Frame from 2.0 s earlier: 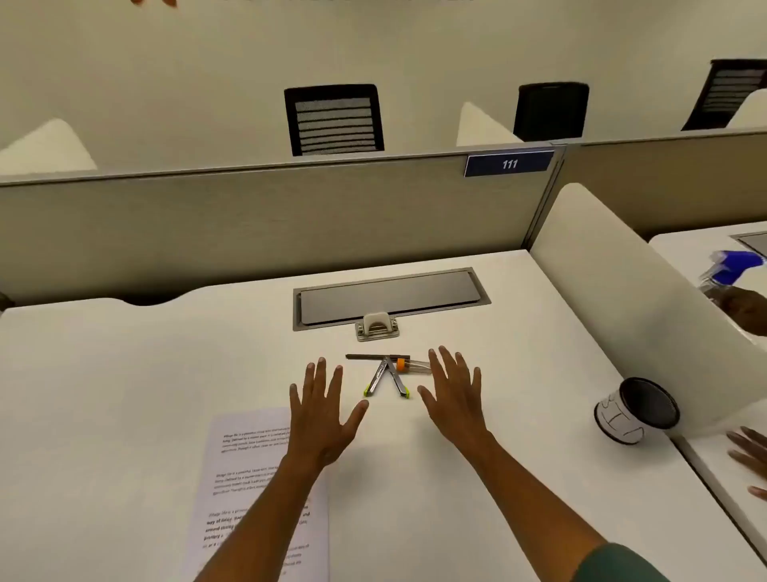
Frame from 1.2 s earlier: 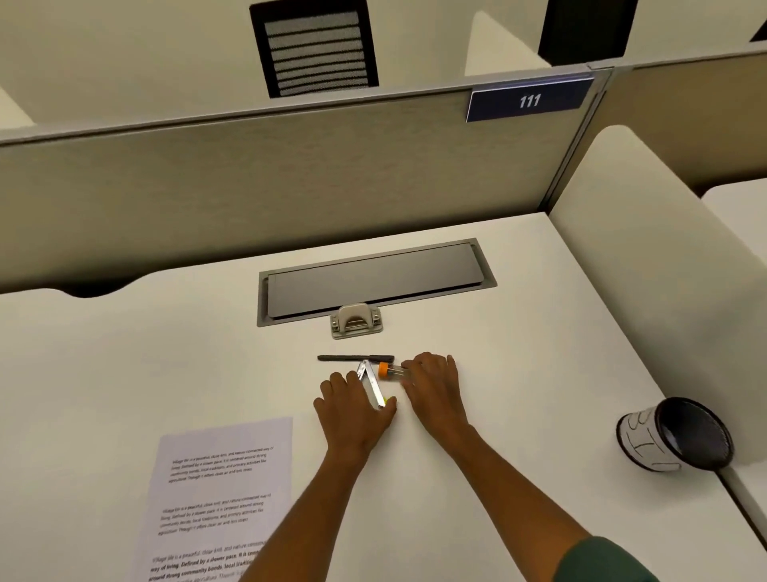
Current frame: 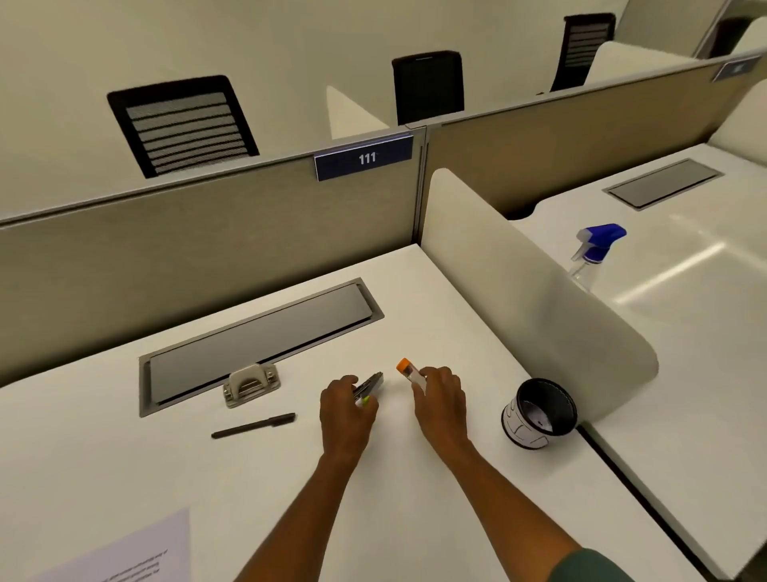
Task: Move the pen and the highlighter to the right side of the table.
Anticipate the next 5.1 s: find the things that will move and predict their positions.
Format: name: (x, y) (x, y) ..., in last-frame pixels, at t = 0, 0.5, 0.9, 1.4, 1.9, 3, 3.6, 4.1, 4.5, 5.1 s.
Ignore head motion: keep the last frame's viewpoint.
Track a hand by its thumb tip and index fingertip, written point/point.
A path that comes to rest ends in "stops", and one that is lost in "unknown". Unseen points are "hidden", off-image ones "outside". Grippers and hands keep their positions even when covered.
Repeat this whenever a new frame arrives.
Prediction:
small silver stapler with green tips: (368, 388) (409, 345) (423, 329) stops
clear case with orange cap: (413, 374) (447, 341) (450, 333) stops
black pen: (254, 426) (254, 426) (254, 426) (254, 426) (254, 426) (249, 429) (303, 394) (412, 355) (443, 353) (447, 355)
left hand: (372, 400)/(357, 380) (413, 353)/(399, 334) (421, 343)/(410, 316) (416, 346)/(392, 314) (351, 373)/(318, 337) (226, 466)/(194, 431) (276, 431)/(245, 393) (352, 400)/(322, 357) (376, 394)/(348, 352) (375, 396)/(346, 355)
right hand: (416, 384)/(422, 377) (450, 351)/(456, 349) (450, 338)/(458, 337) (439, 336)/(455, 322) (358, 359)/(384, 329) (279, 442)/(278, 429) (325, 411)/(328, 400) (420, 377)/(424, 375) (452, 375)/(455, 376) (431, 366)/(454, 347)

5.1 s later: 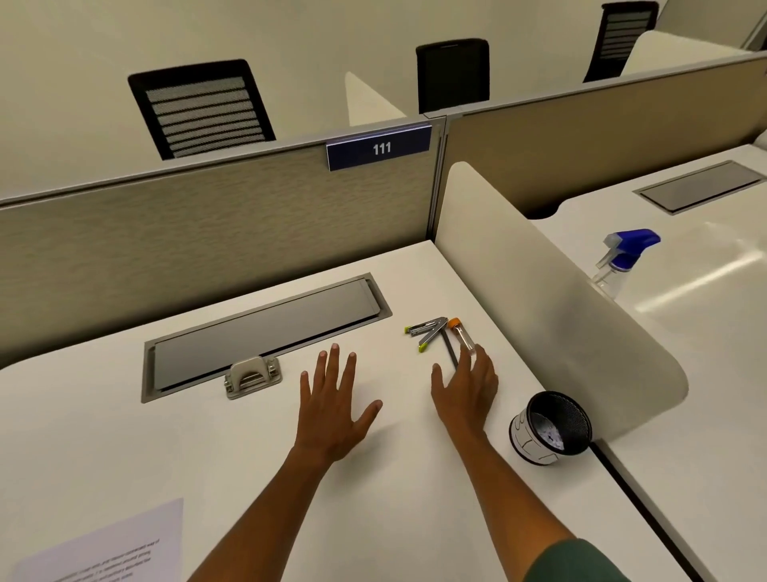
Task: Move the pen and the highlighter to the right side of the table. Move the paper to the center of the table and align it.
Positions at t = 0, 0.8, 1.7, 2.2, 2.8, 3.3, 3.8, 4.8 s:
printed white paper: (114, 554) (114, 554) (114, 554) (114, 554) (114, 554) outside outside outside
left hand: (377, 399)/(349, 354) (251, 467)/(202, 413) outside outside outside outside outside outside
right hand: (438, 370)/(464, 351) (303, 425)/(335, 365) outside/(78, 535) outside outside outside/(150, 537) (118, 562)/(150, 511) (156, 521)/(163, 517)

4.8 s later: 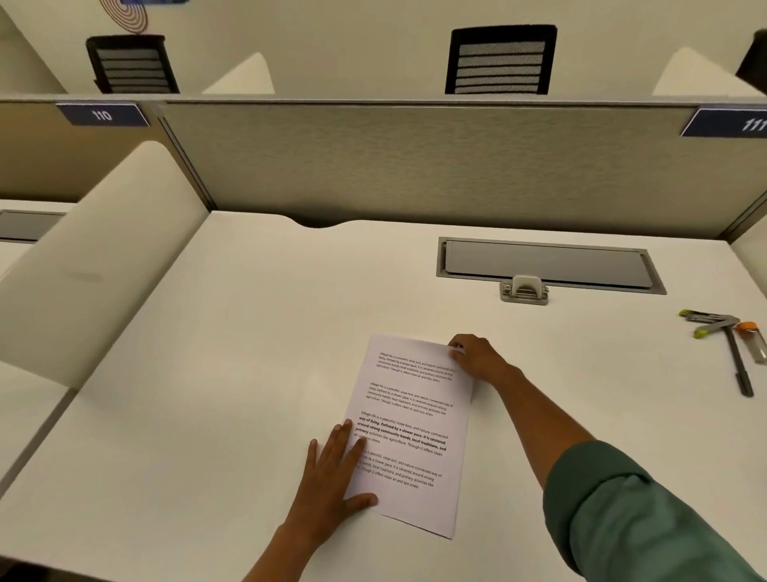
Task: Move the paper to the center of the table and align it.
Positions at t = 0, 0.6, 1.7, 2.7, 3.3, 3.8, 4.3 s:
printed white paper: (410, 425) (436, 415) (481, 409) (523, 378) stops
left hand: (377, 495)/(363, 440) (381, 430)/(363, 398) (405, 464)/(403, 417) (458, 427)/(446, 378) (454, 421)/(446, 378) (455, 423)/(444, 378) (458, 418)/(433, 375)
right hand: (454, 351)/(452, 352) (526, 392)/(520, 395) (549, 457)/(580, 447) (600, 442)/(606, 408) (591, 444)/(600, 406) (605, 426)/(602, 420) (603, 426)/(599, 418)

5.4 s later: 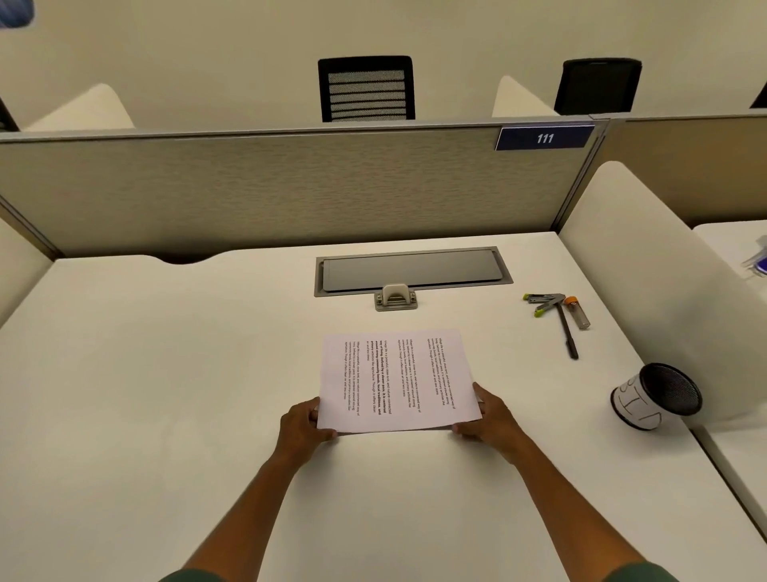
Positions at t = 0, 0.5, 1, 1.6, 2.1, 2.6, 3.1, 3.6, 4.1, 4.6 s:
printed white paper: (397, 379) (396, 378) (396, 378) (396, 374) (394, 367) (398, 365) (403, 350) stops
left hand: (335, 438)/(329, 422) (336, 435)/(333, 418) (321, 410)/(308, 397) (326, 381)/(317, 372) (324, 371)/(324, 371) (327, 369)/(326, 370) (332, 355)/(332, 357) stops
right hand: (452, 432)/(457, 393) (450, 429)/(468, 390) (473, 400)/(475, 389) (471, 371)/(470, 363) (466, 370)/(465, 368) (469, 362)/(469, 361) (472, 348)/(471, 348) stops

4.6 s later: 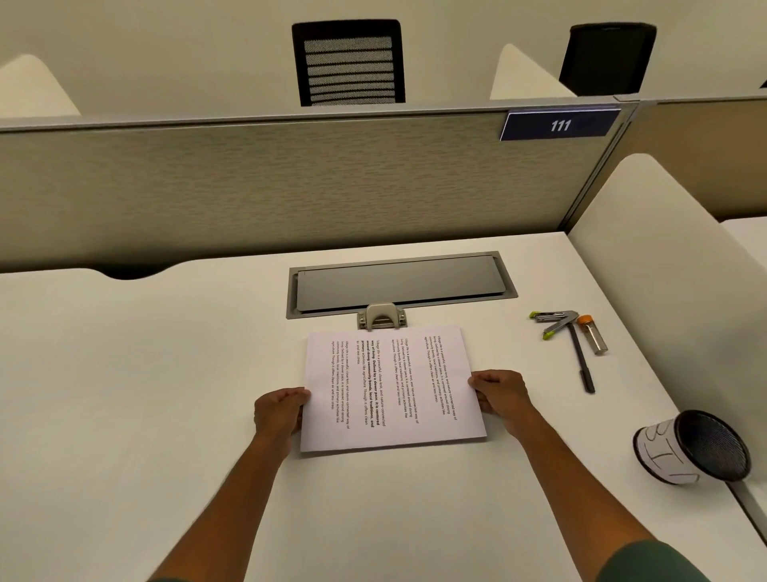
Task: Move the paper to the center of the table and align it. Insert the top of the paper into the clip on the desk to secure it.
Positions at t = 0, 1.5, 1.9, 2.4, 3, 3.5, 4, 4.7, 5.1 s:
left hand: (308, 396)/(308, 395) (310, 381)/(309, 380) (310, 376)/(303, 366) (311, 377)/(304, 363) (311, 379)/(303, 364) (315, 375)/(303, 364) (304, 348)/(295, 345) (380, 281)/(364, 268) (405, 287)/(388, 258)
right hand: (470, 381)/(469, 378) (468, 366)/(466, 359) (468, 361)/(468, 350) (466, 361)/(468, 349) (467, 364)/(468, 350) (465, 360)/(469, 349) (468, 363)/(477, 349) (364, 406)/(373, 381) (353, 407)/(370, 370)

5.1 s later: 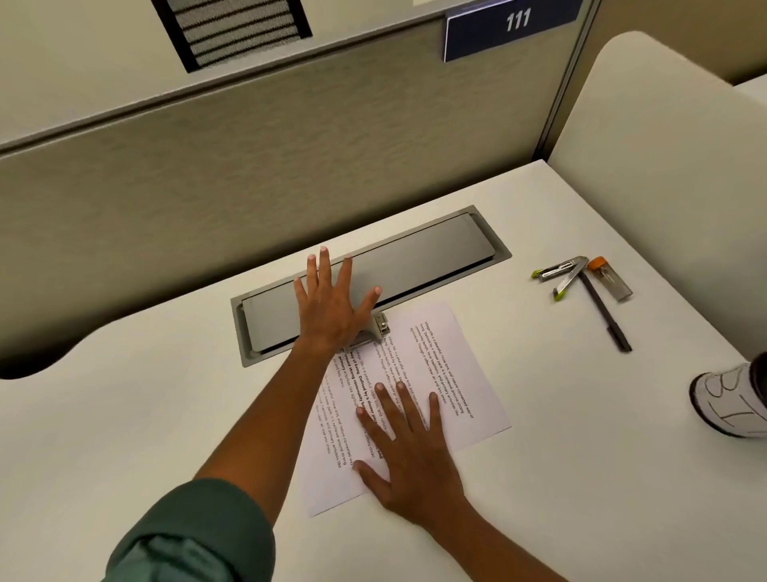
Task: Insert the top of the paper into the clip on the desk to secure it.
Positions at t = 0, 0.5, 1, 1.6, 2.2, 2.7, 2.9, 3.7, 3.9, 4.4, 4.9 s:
left hand: (376, 290)/(346, 256) (386, 279)/(355, 245) (389, 283)/(358, 249) (385, 283)/(358, 252) (386, 283)/(357, 249) (388, 285)/(355, 250) (387, 285)/(355, 249) (384, 278)/(361, 246) (383, 278)/(361, 249) (372, 283)/(355, 263) (362, 343)/(351, 319)
right hand: (355, 463)/(363, 406) (354, 462)/(361, 406) (352, 462)/(361, 406) (353, 460)/(362, 404) (355, 460)/(363, 405) (356, 461)/(364, 405) (357, 462)/(364, 405) (354, 461)/(361, 406) (352, 462)/(361, 408) (354, 462)/(361, 406) (396, 402)/(399, 373)

